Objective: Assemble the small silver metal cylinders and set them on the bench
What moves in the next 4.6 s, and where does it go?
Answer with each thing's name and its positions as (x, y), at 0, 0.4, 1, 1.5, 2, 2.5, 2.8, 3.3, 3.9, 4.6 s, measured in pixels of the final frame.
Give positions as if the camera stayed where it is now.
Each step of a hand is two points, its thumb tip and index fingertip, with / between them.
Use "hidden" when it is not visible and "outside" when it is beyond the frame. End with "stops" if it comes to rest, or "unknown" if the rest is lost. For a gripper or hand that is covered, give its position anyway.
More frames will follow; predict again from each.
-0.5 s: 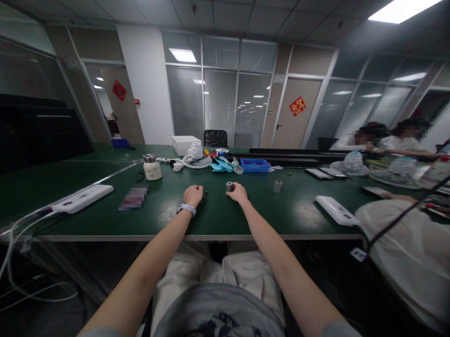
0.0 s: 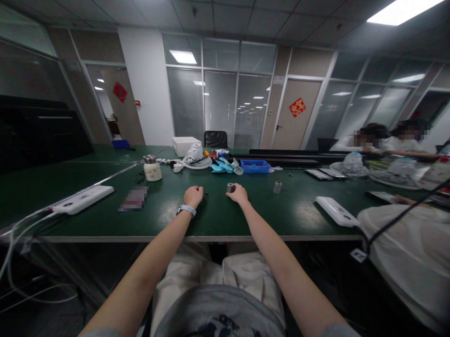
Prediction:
small silver metal cylinder: (230, 188) (230, 188) (230, 187) (229, 188) (225, 191) (225, 191) (251, 179) (293, 193) stops
tiny black screw: (206, 195) (206, 195) (206, 195) (206, 195) (206, 195) (206, 195) (206, 195) (206, 195) (206, 195) (231, 181)
right hand: (226, 194)/(231, 187) (227, 194)/(230, 187) (227, 193)/(231, 187) (226, 196)/(228, 188) (224, 194)/(226, 192) (223, 193)/(226, 189) (249, 180)/(253, 178) (289, 192)/(298, 194) (217, 195)/(217, 187) (234, 183)/(231, 180)

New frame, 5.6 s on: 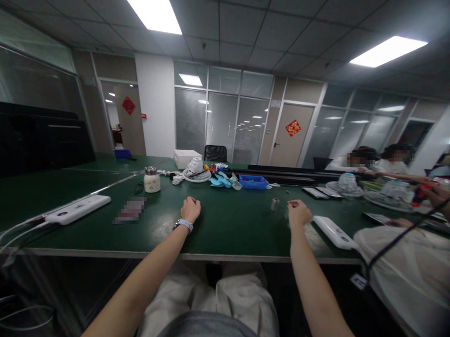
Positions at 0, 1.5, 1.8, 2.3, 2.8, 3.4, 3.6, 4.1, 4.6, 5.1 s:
small silver metal cylinder: (275, 204) (263, 200) (219, 204) (217, 207) (220, 206) (220, 205) (246, 196) (275, 202) stops
left hand: (197, 201)/(195, 201) (207, 201)/(205, 201) (214, 200)/(215, 197) (216, 201)/(216, 201) (208, 206)/(205, 207) (203, 200)/(201, 202) (203, 199)/(201, 202) (204, 201)/(202, 203) (202, 198)/(202, 200) (200, 196)/(201, 199)
right hand: (291, 203)/(290, 203) (258, 202)/(261, 197) (214, 208)/(214, 201) (212, 210)/(213, 202) (214, 209)/(217, 204) (216, 209)/(220, 202) (241, 198)/(246, 193) (272, 204)/(277, 200) (237, 198)/(238, 188) (206, 208)/(201, 208)

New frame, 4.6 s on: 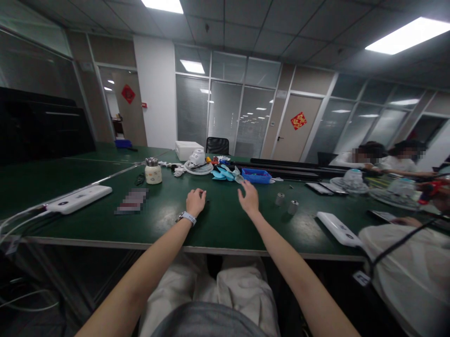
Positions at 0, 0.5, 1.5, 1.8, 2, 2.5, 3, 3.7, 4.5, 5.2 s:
small silver metal cylinder: (292, 207) (292, 207) hidden hidden hidden hidden (294, 204) (221, 196) stops
tiny black screw: (209, 201) (207, 200) (279, 190) hidden hidden hidden hidden hidden hidden hidden
left hand: (205, 191)/(204, 193) (203, 189)/(203, 192) (204, 190)/(203, 193) (204, 190)/(204, 194) (204, 190)/(204, 194) (205, 191)/(204, 195) (205, 191)/(205, 195) (214, 193)/(215, 192) (208, 192)/(205, 193) (202, 193)/(202, 198)
right hand: (240, 191)/(242, 182) (208, 201)/(204, 201) (282, 190)/(282, 186) (282, 189)/(282, 187) (282, 188)/(282, 187) (283, 190)/(283, 190) (289, 203)/(299, 204) (219, 199)/(222, 192) (210, 203)/(215, 196) (215, 197)/(217, 195)

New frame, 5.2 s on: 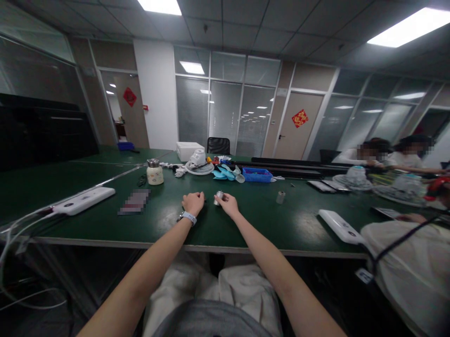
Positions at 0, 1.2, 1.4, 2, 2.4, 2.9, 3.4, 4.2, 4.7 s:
small silver metal cylinder: (219, 198) (283, 198) (291, 204) stops
small silver metal cylinder: (281, 198) (281, 198) (281, 198) (281, 198) (281, 198) (281, 198) (281, 198) (251, 191) (219, 194)
tiny black screw: hidden (206, 201) (206, 201) (209, 197) (287, 192) (290, 195) hidden hidden hidden
left hand: (203, 193)/(203, 197) (196, 192)/(199, 196) (193, 191)/(197, 195) (194, 189)/(198, 194) (196, 189)/(199, 195) (196, 189)/(199, 195) (197, 189)/(200, 196) (212, 189)/(206, 189) (216, 193)/(208, 182)
right hand: (215, 197)/(218, 195) (277, 197)/(287, 192) (222, 199)/(223, 192) (213, 199)/(206, 197) (290, 193)/(287, 190) (293, 196)/(290, 193) (282, 192)/(285, 188) (246, 188)/(249, 183) (214, 196)/(216, 183)

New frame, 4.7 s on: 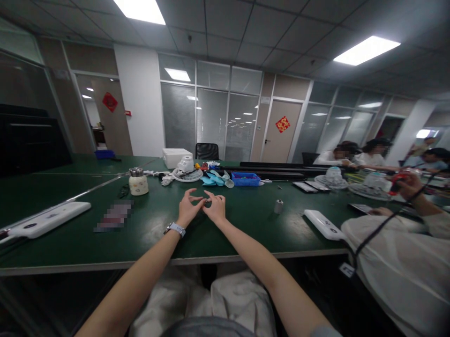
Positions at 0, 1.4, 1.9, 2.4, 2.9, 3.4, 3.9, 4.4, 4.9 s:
small silver metal cylinder: (207, 202) (209, 205) (210, 204) (213, 201) (219, 200) (224, 197) (236, 194) (263, 197) (264, 197)
left hand: (205, 200)/(196, 190) (193, 196)/(187, 195) (181, 193)/(180, 198) (182, 193)/(181, 199) stops
right hand: (203, 204)/(204, 191) (204, 210)/(208, 203) (205, 211)/(208, 203) (212, 200)/(212, 201) (222, 194)/(216, 197) (217, 196)/(224, 197) (231, 192)/(237, 192) (260, 197)/(266, 195) (260, 197)/(271, 191)

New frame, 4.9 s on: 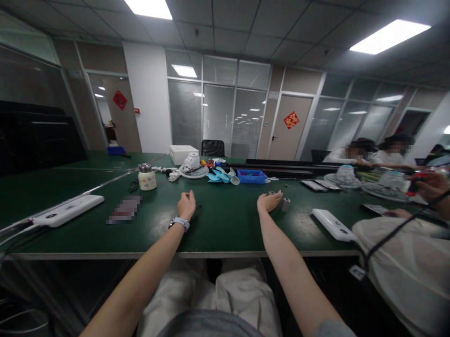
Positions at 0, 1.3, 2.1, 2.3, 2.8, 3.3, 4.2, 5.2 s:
small silver metal cylinder: (285, 205) (285, 205) (285, 205) (285, 205) (285, 205) (282, 199) (274, 186) (205, 201)
tiny black screw: (200, 206) (251, 181) (271, 188) hidden hidden hidden hidden hidden
left hand: (191, 191)/(191, 195) (191, 192)/(190, 195) (191, 193)/(191, 196) (191, 193)/(191, 196) (191, 193)/(191, 196) (191, 193)/(191, 196) (194, 194)/(193, 196) (203, 194)/(203, 195)
right hand: (266, 194)/(278, 189) (252, 185)/(249, 181) (273, 191)/(271, 187) (273, 191)/(272, 188) (270, 192)/(271, 190) (278, 194)/(288, 188) (270, 186)/(277, 182) (199, 203)/(202, 196)

